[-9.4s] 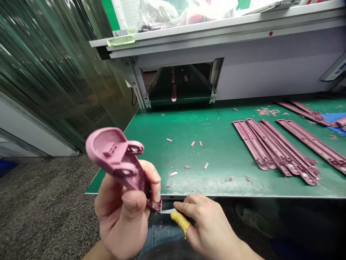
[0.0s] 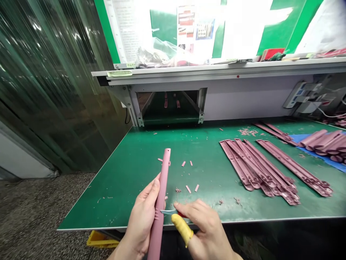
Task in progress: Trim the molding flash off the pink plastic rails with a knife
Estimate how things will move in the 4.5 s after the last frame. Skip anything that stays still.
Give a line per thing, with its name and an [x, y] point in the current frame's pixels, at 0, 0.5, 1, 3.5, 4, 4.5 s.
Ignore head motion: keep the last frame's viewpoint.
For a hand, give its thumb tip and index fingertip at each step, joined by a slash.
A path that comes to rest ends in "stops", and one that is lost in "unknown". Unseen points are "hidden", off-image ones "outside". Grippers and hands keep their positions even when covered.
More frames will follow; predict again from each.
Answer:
red-handled trimming knife: [177, 213] [197, 176] [193, 186] hidden hidden [179, 244]
pink plastic rail with square end: [160, 206] [175, 204] [168, 208] hidden hidden [119, 203]
left hand: [161, 179]/[163, 173] [175, 192]/[178, 185] [171, 198]/[169, 191] unknown
right hand: [180, 219]/[174, 206] [197, 179]/[191, 169] [186, 189]/[183, 186] [182, 200]/[185, 216] [183, 208]/[191, 221] outside/[169, 246]

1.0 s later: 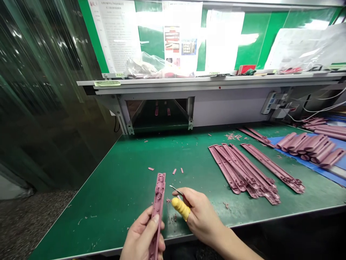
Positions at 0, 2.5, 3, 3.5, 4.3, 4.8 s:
red-handled trimming knife: [182, 196] hidden hidden outside [159, 238] [186, 239]
pink plastic rail with square end: [157, 222] hidden hidden [100, 226] [48, 222] [117, 230]
right hand: [174, 200]/[173, 197] [169, 213]/[173, 230] [170, 222]/[180, 235] outside [165, 247]/[159, 252] outside

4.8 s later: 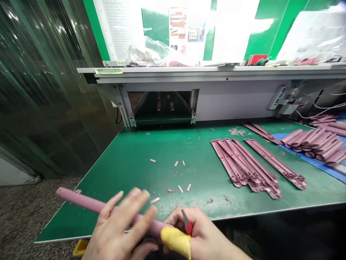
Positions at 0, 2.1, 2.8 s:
red-handled trimming knife: [188, 226] [199, 199] outside
pink plastic rail with square end: [122, 214] [148, 222] [139, 210]
left hand: [146, 224]/[150, 202] [142, 230]/[143, 207] [138, 186]/[145, 181]
right hand: [157, 243]/[165, 245] [189, 189]/[183, 196] outside

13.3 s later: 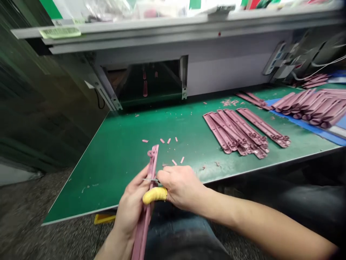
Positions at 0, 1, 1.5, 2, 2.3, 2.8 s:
red-handled trimming knife: [159, 182] [164, 166] [181, 175] [172, 196] [150, 215] [151, 205]
pink plastic rail with rounded end: [146, 206] [148, 197] [108, 215] [55, 240] [19, 199] [19, 203]
left hand: [155, 178]/[153, 165] [149, 187]/[152, 174] unknown
right hand: [149, 190]/[165, 184] [153, 179]/[169, 174] [183, 177]/[174, 173] [168, 202]/[160, 196] [156, 220]/[151, 221] [160, 206]/[156, 207]

